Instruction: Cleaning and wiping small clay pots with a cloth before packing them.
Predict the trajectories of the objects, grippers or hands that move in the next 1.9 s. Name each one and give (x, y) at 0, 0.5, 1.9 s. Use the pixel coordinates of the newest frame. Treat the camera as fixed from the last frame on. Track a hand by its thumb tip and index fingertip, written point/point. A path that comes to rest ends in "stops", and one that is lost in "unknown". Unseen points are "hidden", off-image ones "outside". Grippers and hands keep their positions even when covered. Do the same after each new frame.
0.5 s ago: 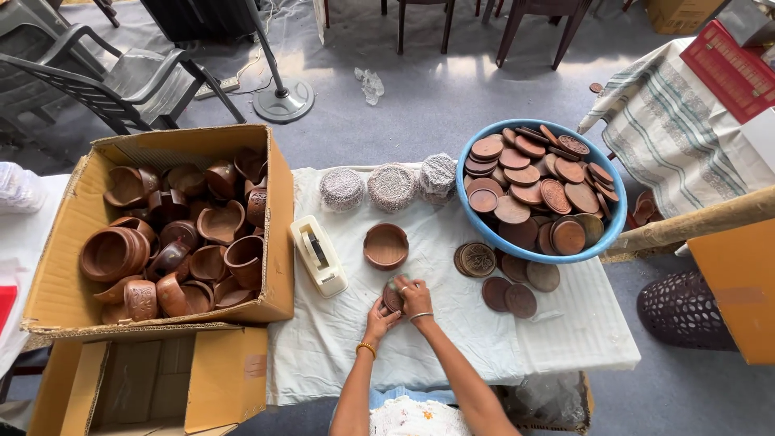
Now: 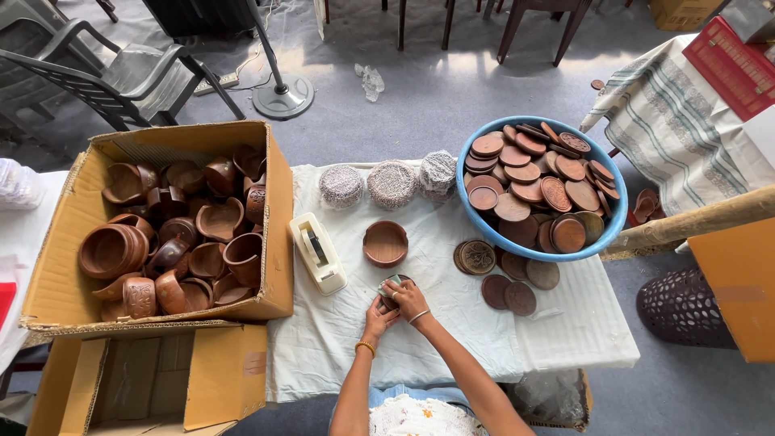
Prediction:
small green wiping cloth: (389, 286) (399, 282) (408, 292)
right hand: (402, 296)/(387, 280) (399, 297)/(389, 274) (413, 304)/(404, 286)

